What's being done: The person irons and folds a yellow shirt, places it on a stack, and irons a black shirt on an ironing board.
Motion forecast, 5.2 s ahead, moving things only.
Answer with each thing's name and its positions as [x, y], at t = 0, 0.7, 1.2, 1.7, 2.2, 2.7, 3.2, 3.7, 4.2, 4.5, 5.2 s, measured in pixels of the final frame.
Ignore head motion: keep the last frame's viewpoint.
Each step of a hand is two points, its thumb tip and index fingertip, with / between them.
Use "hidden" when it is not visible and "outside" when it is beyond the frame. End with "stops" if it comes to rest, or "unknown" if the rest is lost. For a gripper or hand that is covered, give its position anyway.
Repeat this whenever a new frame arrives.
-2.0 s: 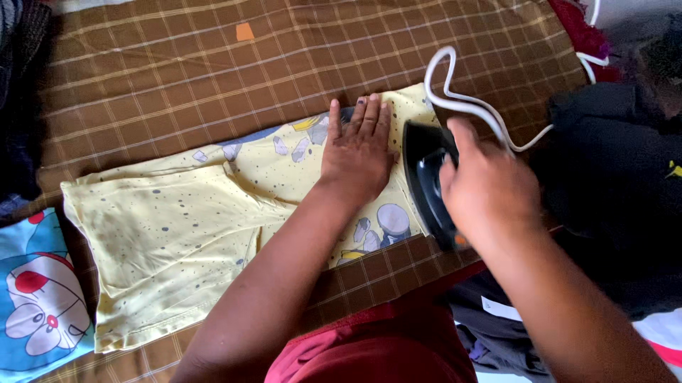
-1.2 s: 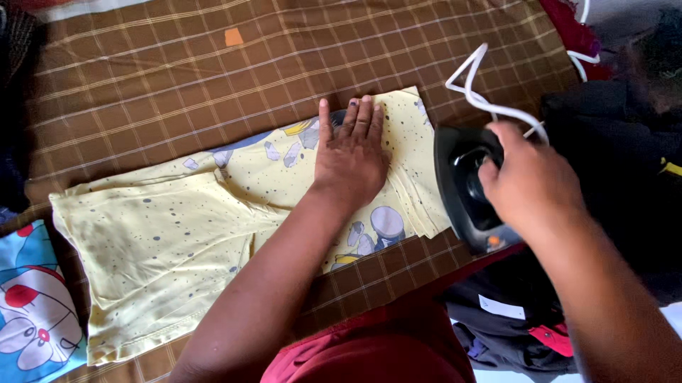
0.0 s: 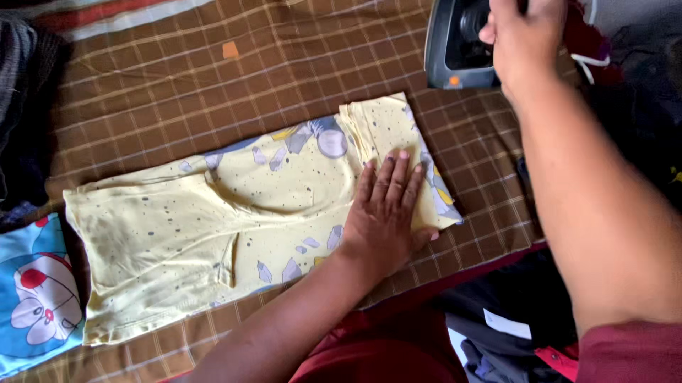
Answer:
black clothes iron: [462, 40] [469, 89] [469, 89] [469, 89] [469, 89] [469, 89] [469, 89] [469, 89] [469, 89] [469, 89] [503, 48]
yellow cartoon-print shirt: [256, 218] [259, 217] [233, 221] [218, 220] [297, 201] [293, 207] [276, 215] stops
left hand: [438, 231]/[420, 166] [429, 212]/[415, 162] [338, 164]/[343, 153] [110, 251]/[117, 225] [210, 227]/[220, 225] [204, 202]/[213, 202] [234, 209]/[201, 166] [289, 221]/[228, 167] [270, 213]/[213, 168] [274, 218]/[213, 171] [303, 256]/[238, 203]
right hand: outside/[508, 6] [446, 171]/[464, 163] [321, 220]/[327, 209] [272, 197]/[287, 167] [352, 161]/[355, 132] [221, 316]/[222, 303] [287, 222]/[287, 179] [305, 183]/[303, 131] [300, 160]/[314, 107] [322, 189]/[338, 126] [523, 79]/[536, 95]

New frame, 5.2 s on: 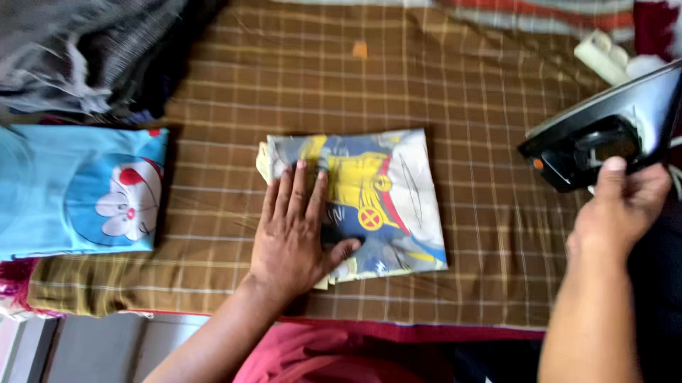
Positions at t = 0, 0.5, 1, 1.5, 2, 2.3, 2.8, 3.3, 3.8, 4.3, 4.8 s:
black clothes iron: [605, 130] [335, 157] [332, 140] [398, 151] [417, 200] [404, 237] [297, 272] [284, 279] [415, 255] [449, 198] [487, 152]
left hand: [361, 244]/[323, 174] [360, 244]/[293, 173] [358, 242]/[297, 176] [339, 193]/[310, 142] [331, 189]/[314, 144] [321, 190]/[315, 147] [320, 190]/[318, 145] [318, 193]/[317, 149] [317, 194]/[317, 149] [312, 194]/[313, 150] [290, 226]/[240, 216]
right hand: [619, 164]/[627, 183] [335, 170]/[364, 153] [326, 149]/[356, 133] [380, 128]/[418, 132] [410, 176]/[447, 188] [399, 231]/[432, 223] [322, 274]/[350, 249] [303, 279]/[332, 255] [408, 245]/[447, 248] [427, 167]/[466, 176] [457, 121]/[488, 122]

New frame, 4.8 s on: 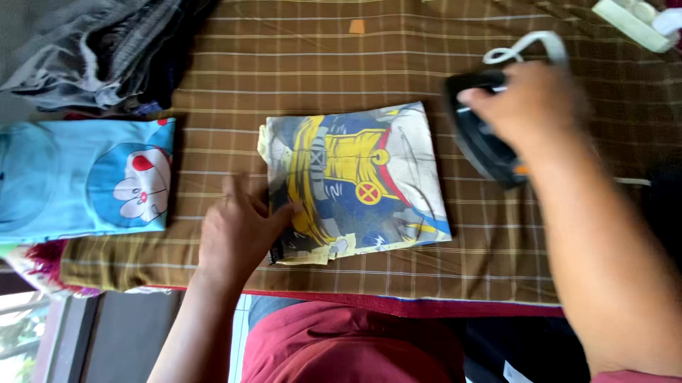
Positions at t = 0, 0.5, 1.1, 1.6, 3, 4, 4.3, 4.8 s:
black clothes iron: [490, 122] [521, 120] [521, 125] [474, 122] [406, 155] [408, 166] [397, 163] [422, 200]
yellow cartoon-print shirt: [356, 183] [360, 175] [365, 122] [358, 142] [348, 153] stops
left hand: [296, 209]/[249, 200] [300, 182]/[307, 166] [361, 194]/[389, 159] [390, 189]/[409, 152] [364, 168]/[336, 118] [359, 175]/[331, 125] [351, 167]/[326, 126] [304, 217]/[297, 166]
right hand: [462, 94]/[497, 93] [500, 89]/[544, 86] [502, 91]/[548, 74] [466, 78]/[476, 101] [393, 120]/[425, 132] [390, 141]/[424, 151] [366, 147]/[401, 147] [405, 189]/[427, 198]

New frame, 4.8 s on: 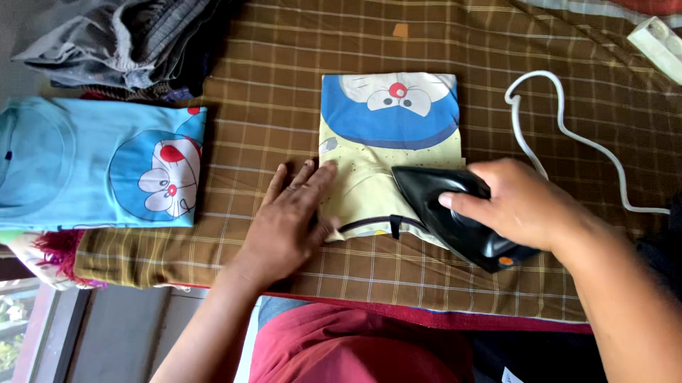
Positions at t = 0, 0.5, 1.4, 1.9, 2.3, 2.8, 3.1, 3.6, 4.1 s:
black clothes iron: [460, 213] [394, 167] [332, 250] [359, 141] [366, 123] [474, 208] [474, 133] [484, 151] [443, 218]
left hand: [338, 221]/[334, 168] [336, 224]/[318, 165] [269, 188]/[262, 146] [371, 220]/[350, 170] [370, 221]/[350, 171] [411, 156]/[387, 103] [410, 160]/[386, 106] [409, 158]/[386, 105] [356, 102]/[368, 94]
right hand: [445, 201]/[464, 211] [374, 145]/[413, 152] [338, 259]/[360, 241] [347, 109]/[375, 104] [345, 102]/[384, 95] [470, 180]/[496, 201] [467, 96]/[485, 118] [471, 114]/[485, 149] [434, 204]/[439, 202]

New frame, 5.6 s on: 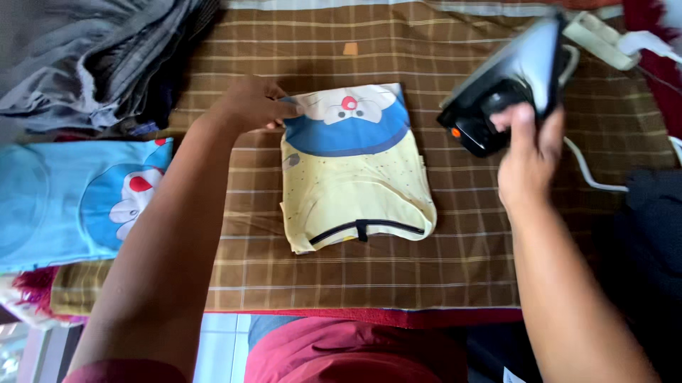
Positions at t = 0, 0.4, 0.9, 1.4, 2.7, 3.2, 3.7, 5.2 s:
black clothes iron: [506, 90] [491, 103] stops
yellow cartoon-print shirt: [355, 165] [349, 165] [347, 162] [223, 158] [57, 195] [60, 194] [60, 192] [72, 189]
left hand: [300, 112]/[290, 114] [309, 97]/[309, 98] [252, 122]/[312, 139] [122, 244]/[210, 219] outside [13, 191]/outside outside [79, 194]/[39, 155]
right hand: [525, 110]/[523, 106] [507, 150]/[531, 146] [364, 133]/[373, 133] [211, 41]/[201, 41] [132, 196]/[170, 163] [139, 201]/[165, 167] [151, 165]/[174, 154] [163, 222]/[190, 156]

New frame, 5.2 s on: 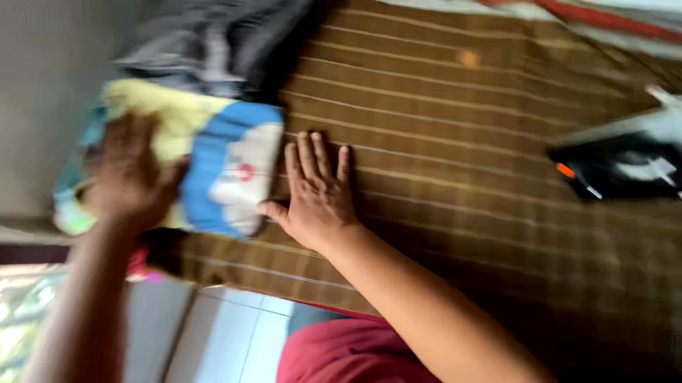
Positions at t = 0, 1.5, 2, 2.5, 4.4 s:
black clothes iron: [623, 160] [623, 160] [623, 160] [635, 137] outside
black shirt with yellow neck tape: hidden outside [411, 194] [407, 207] [463, 212]
left hand: [184, 162]/[153, 118] [521, 318]/[541, 279] [412, 215]/[398, 186] [256, 175]/[296, 157] [392, 242]/[410, 197]
right hand: [257, 204]/[290, 144] outside [541, 300]/[551, 284] [612, 162]/[626, 167] [666, 226]/outside

